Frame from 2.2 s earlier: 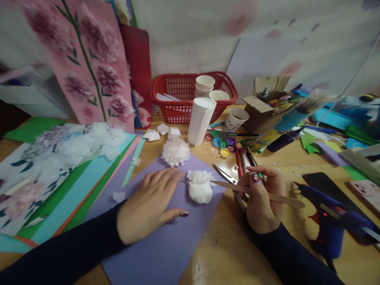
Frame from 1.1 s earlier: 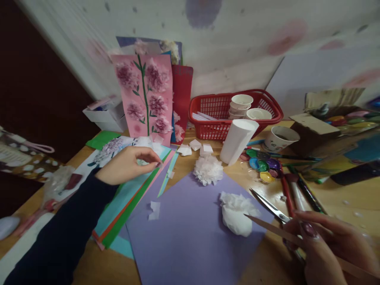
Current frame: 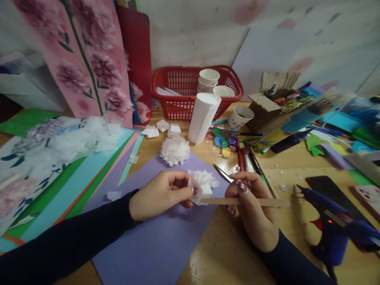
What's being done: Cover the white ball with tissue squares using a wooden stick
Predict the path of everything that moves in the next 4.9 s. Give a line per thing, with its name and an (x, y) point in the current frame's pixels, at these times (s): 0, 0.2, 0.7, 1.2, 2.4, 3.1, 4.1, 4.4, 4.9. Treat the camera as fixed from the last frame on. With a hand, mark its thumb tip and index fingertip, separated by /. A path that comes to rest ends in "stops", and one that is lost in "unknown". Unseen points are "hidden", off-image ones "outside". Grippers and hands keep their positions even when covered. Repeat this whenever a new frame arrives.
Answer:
pointed wooden stick: (245, 202) (245, 202) (240, 202) (245, 197) (252, 199) (246, 185) (246, 194) (245, 193) (235, 184)
white tissue square: (197, 192) (200, 194) (197, 193) (202, 191) (202, 194) (208, 178) (205, 179) (202, 180) hidden
left hand: (197, 192)/(198, 192) (201, 192)/(199, 195) (204, 193)/(203, 190) (202, 187)/(204, 192) (198, 192)/(204, 190) (201, 178)/(206, 178) (202, 177)/(208, 178) (196, 175)/(205, 175) (183, 185)/(195, 169)
right hand: (241, 182)/(233, 179) (239, 182)/(232, 180) (236, 184)/(229, 182) (244, 179)/(239, 179) (252, 179)/(247, 177) (242, 170)/(239, 168) (240, 177)/(238, 173) (239, 176)/(237, 171) (227, 169)/(228, 157)

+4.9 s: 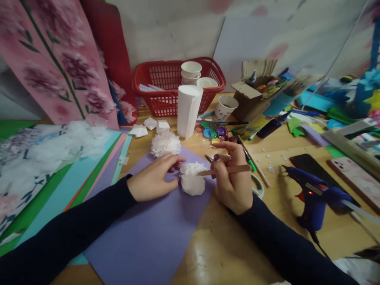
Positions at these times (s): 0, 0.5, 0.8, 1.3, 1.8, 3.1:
pointed wooden stick: (223, 170) (249, 171) (242, 172) (242, 171) (248, 197) (213, 182)
white tissue square: hidden hidden (69, 125) (96, 121) (184, 178) (189, 171)
left hand: (176, 178)/(186, 162) (143, 156)/(158, 148) (72, 124)/(74, 123) (96, 125)/(92, 129) (178, 173)/(180, 172) (183, 199)/(184, 155)
right hand: (216, 157)/(215, 146) (242, 157)/(245, 150) (232, 156)/(235, 151) (228, 157)/(235, 152) (241, 174)/(247, 171) (205, 172)/(206, 156)

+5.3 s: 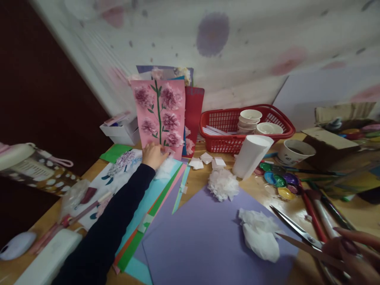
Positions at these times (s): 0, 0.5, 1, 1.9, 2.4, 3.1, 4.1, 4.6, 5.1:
pointed wooden stick: hidden hidden hidden (334, 273) (336, 276) (344, 263) (331, 276) (305, 258) (329, 275)
white tissue square: hidden hidden (174, 150) (252, 231) (251, 235) (264, 226) (261, 226) hidden hidden
left hand: (166, 153)/(164, 151) (167, 154)/(164, 155) (171, 151)/(170, 147) (242, 225)/(248, 213) (244, 228)/(251, 216) (258, 225)/(265, 212) (246, 251)/(245, 205) stops

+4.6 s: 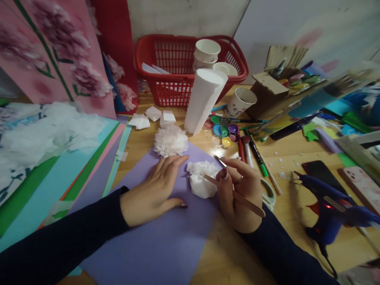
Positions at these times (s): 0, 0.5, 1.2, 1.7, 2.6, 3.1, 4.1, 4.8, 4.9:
pointed wooden stick: (233, 194) (249, 205) (293, 215) (253, 189) (306, 200) (298, 207) (274, 203) (257, 183) (268, 192)
white tissue square: hidden hidden hidden hidden hidden (23, 123) (188, 204) (210, 172) (210, 172)
left hand: (186, 199)/(190, 160) (187, 200)/(190, 159) (175, 200)/(187, 154) (178, 234)/(174, 169) (40, 160)/(58, 150) (25, 120)/(17, 109) (189, 207)/(182, 194) (205, 177)/(211, 170) (205, 174)/(210, 167)
right hand: (218, 178)/(220, 159) (240, 184)/(247, 173) (285, 186)/(290, 177) (250, 175)/(243, 165) (304, 175)/(291, 168) (304, 184)/(277, 171) (277, 185)/(262, 175) (257, 170)/(251, 162) (264, 174)/(257, 166)

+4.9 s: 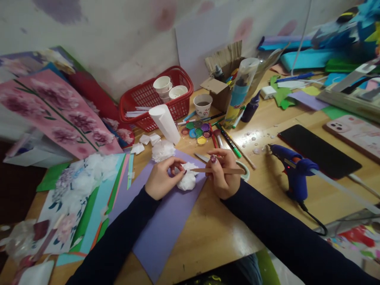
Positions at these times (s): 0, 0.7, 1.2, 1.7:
pointed wooden stick: (217, 170) (206, 178) (196, 177) (208, 180)
left hand: (181, 171)/(185, 165) (179, 197)/(168, 161) (180, 200)/(168, 161) (181, 201)/(169, 161)
right hand: (210, 159)/(207, 154) (201, 171)/(196, 163) (194, 168)/(186, 158) (207, 166)/(206, 160)

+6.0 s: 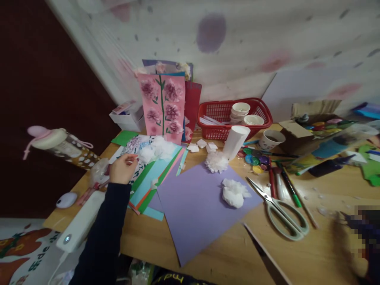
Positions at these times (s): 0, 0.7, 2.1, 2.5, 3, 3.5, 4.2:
pointed wooden stick: hidden (253, 208) (270, 205) (278, 207) (276, 214) (268, 213) (259, 203)
white tissue square: hidden (147, 154) (244, 198) (248, 191) (249, 192) (245, 190) hidden
left hand: (137, 162)/(138, 158) (142, 152)/(139, 152) (237, 196)/(236, 196) (239, 188)/(241, 189) (243, 188)/(245, 189) (221, 209)/(223, 174) (222, 212)/(223, 173)

